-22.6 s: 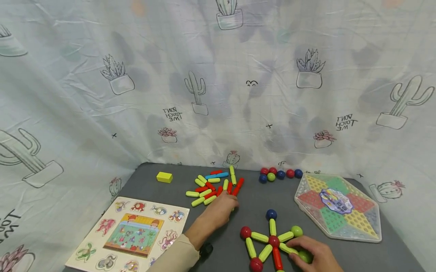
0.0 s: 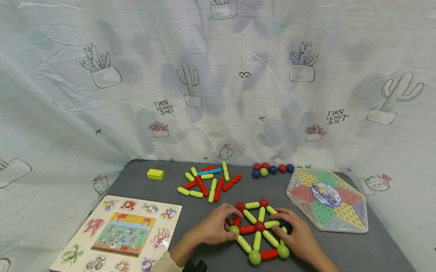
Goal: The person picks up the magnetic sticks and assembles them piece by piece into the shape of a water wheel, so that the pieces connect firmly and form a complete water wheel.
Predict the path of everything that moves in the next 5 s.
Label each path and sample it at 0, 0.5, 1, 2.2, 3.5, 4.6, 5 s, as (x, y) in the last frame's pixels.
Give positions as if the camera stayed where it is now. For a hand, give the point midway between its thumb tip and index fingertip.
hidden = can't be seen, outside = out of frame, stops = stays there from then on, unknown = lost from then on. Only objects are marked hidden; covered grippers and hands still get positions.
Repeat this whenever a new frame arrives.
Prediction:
red magnetic stick: (269, 255) (272, 246) stops
lime green magnetic stick: (211, 196) (211, 196) (211, 196) (242, 203) (261, 217) stops
dark blue magnetic ball: (290, 168) (290, 168) (290, 168) (290, 168) (290, 168) (286, 171) (265, 207)
left hand: (239, 230) (237, 226) (217, 202) (242, 207) (261, 224) stops
right hand: (269, 224) (277, 214) (277, 214) (277, 215) (298, 172) (288, 170) (268, 203)

